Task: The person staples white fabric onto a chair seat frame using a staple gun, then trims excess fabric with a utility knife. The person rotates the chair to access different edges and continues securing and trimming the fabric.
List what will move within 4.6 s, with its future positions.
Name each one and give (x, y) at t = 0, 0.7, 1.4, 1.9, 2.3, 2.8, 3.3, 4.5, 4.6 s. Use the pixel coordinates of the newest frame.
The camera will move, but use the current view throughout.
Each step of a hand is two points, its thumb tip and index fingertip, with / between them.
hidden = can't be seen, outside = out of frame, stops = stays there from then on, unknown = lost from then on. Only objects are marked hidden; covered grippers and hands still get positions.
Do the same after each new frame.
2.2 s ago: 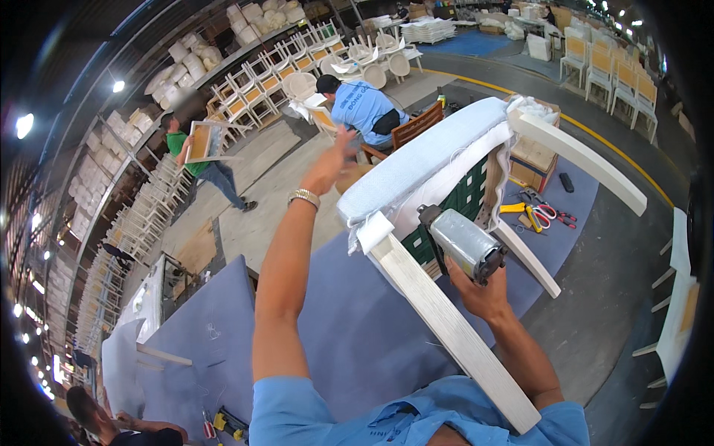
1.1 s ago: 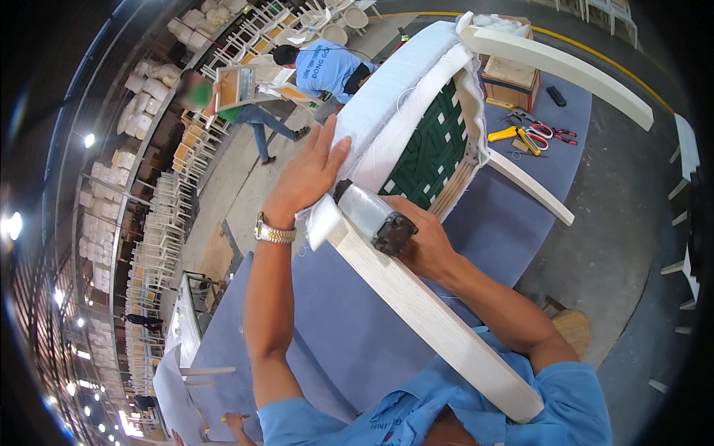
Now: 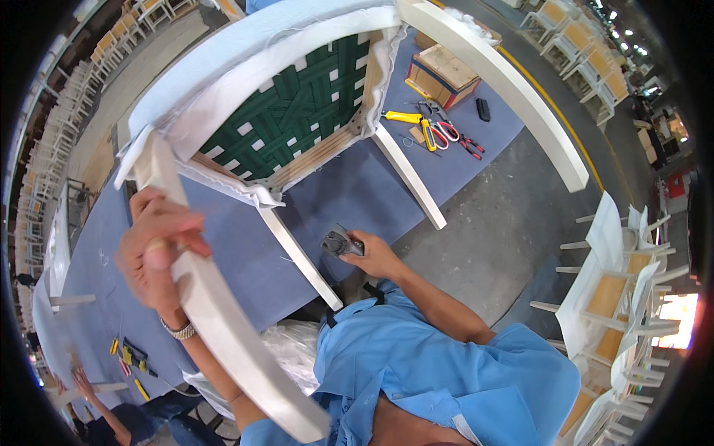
white upholstered chair with cane back: (284, 106) (313, 93) (287, 108) (284, 100) (290, 106) (307, 90) (304, 83) (301, 79) (300, 75)
silver pneumatic staple gun: (341, 242) (416, 173) (294, 181) (308, 183) (438, 161) (434, 120) stops
left hand: (164, 248)/(196, 213) (105, 270)/(153, 237) (104, 303)/(122, 257) (105, 283)/(153, 261) (101, 305)/(136, 273) (105, 263)/(145, 252) (112, 252)/(154, 237) (117, 280)/(154, 252) (115, 279)/(153, 247)
right hand: (345, 256)/(349, 235) (407, 181)/(408, 178) (285, 196)/(287, 197) (305, 197)/(309, 193) (439, 177)/(439, 161) (429, 138)/(431, 121) (404, 146)/(402, 138) outside outside

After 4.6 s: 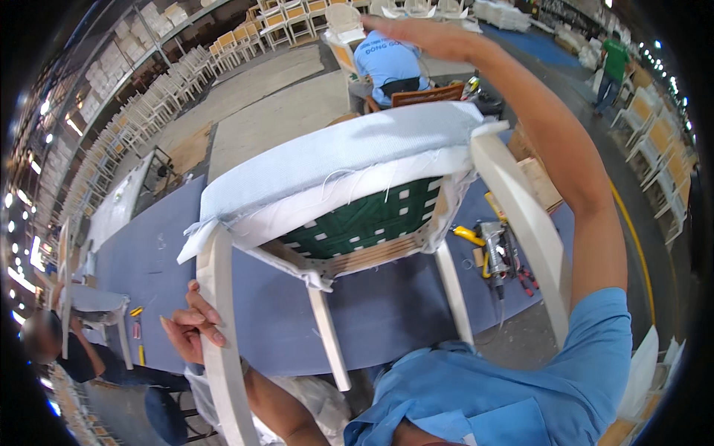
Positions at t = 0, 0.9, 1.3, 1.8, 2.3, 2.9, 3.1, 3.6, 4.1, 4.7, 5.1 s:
white upholstered chair with cane back: (357, 212) (335, 227) (310, 232) (347, 216) (358, 207) (368, 196) (365, 192) (364, 197) (354, 205) (345, 210) (354, 197)
left hand: (164, 320)/(199, 320) (167, 333)/(203, 322) (168, 329)/(204, 316) (166, 326)/(196, 311) (180, 315)/(202, 310) (335, 197)/(297, 132) (339, 196)/(301, 132) (342, 193)/(300, 134) (275, 130)/(259, 133) (273, 130)/(257, 123) (337, 199)/(304, 125)
right hand: (382, 49)/(367, 38) (369, 173)/(347, 108) (367, 173)/(341, 120) (372, 106)/(362, 75) (390, 163)/(358, 123) (349, 163)/(333, 119) (352, 170)/(338, 132) (376, 164)/(344, 92) (396, 187)/(362, 115) (394, 187)/(357, 110) (362, 173)/(338, 119)

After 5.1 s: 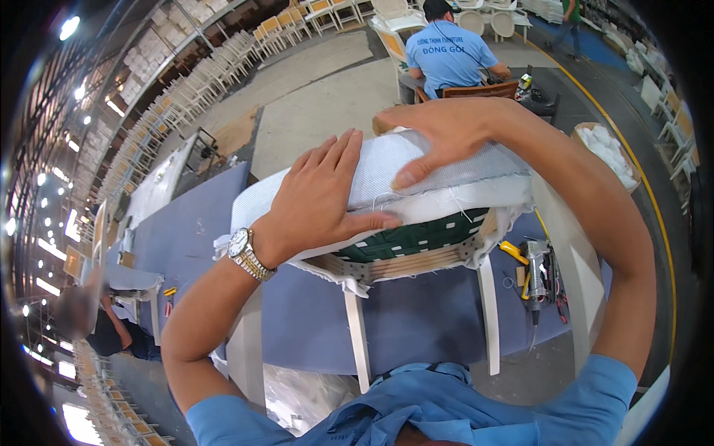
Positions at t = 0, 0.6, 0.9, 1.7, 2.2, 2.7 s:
white upholstered chair with cane back: (402, 223) (386, 233) (389, 243) (388, 234) (269, 240) (313, 199)
left hand: (383, 220)/(350, 132) (386, 206)/(346, 151) (221, 241)/(209, 226) (364, 354)/(391, 363) (325, 339)/(355, 344) (247, 307)/(277, 300)
right hand: (414, 193)/(390, 124) (449, 169)/(411, 125) (514, 106)/(489, 62) (242, 302)/(246, 239) (166, 394)/(112, 304) (450, 348)/(483, 301)

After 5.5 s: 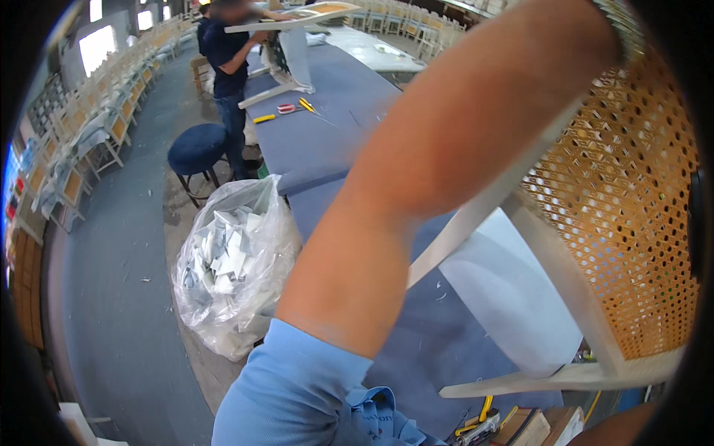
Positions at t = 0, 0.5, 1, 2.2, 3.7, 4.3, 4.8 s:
white upholstered chair with cane back: hidden (562, 357) hidden outside hidden hidden hidden

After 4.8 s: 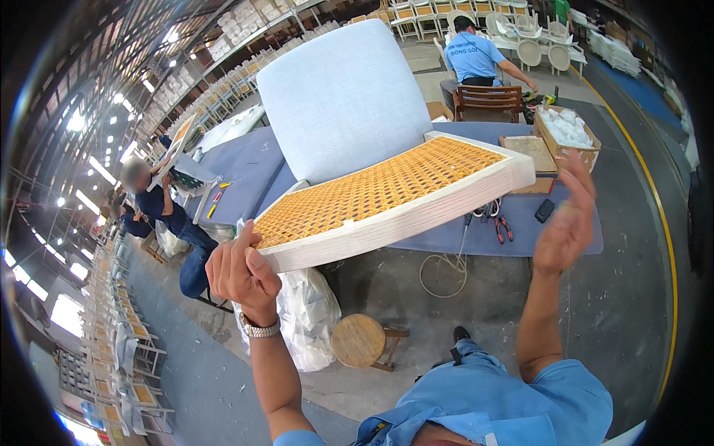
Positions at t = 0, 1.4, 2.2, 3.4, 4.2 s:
white upholstered chair with cane back: (351, 128) (339, 99) (350, 66) (359, 93) (337, 95)
left hand: (246, 248)/(249, 223) (244, 333)/(224, 261) (226, 78)/(210, 66) (269, 143)/(303, 105) (318, 125)/(323, 130)
right hand: (569, 211)/(568, 164) (312, 23)/(320, 19) (336, 19)/(305, 28) outside outside

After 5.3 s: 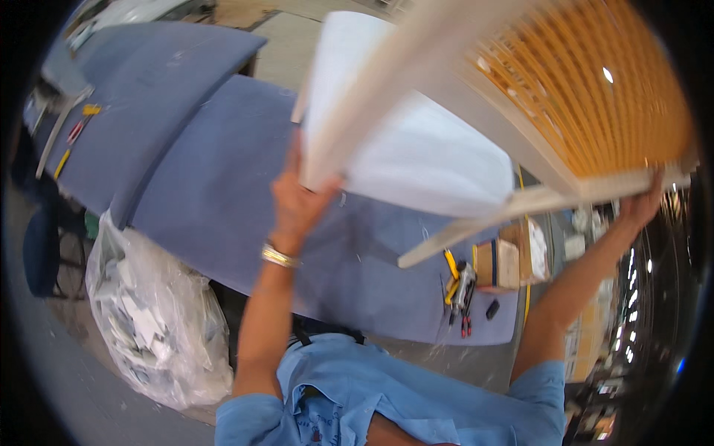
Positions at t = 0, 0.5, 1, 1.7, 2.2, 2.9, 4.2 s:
white upholstered chair with cane back: (418, 145) (446, 219) (418, 160) (456, 159) (423, 174) (434, 194) (423, 202)
silver pneumatic staple gun: (464, 288) (464, 288) (464, 281) (416, 272) (420, 279) stops
yellow-handled screwdriver: (451, 293) (451, 293) (451, 293) (451, 293) (459, 287) (480, 299) (476, 304)
left hand: (339, 177)/(300, 137) (239, 229)/(233, 242) (404, 278)/(362, 268) (430, 257)/(414, 222) (415, 245)/(423, 228) (449, 247)/(449, 232) (442, 252)/(444, 239)
right hand: (657, 171)/(655, 160) (595, 193)/(610, 183) (458, 271)/(470, 263) (424, 287)/(427, 278) (457, 292)/(463, 281) (475, 308)/(488, 291) (471, 312)/(483, 297)

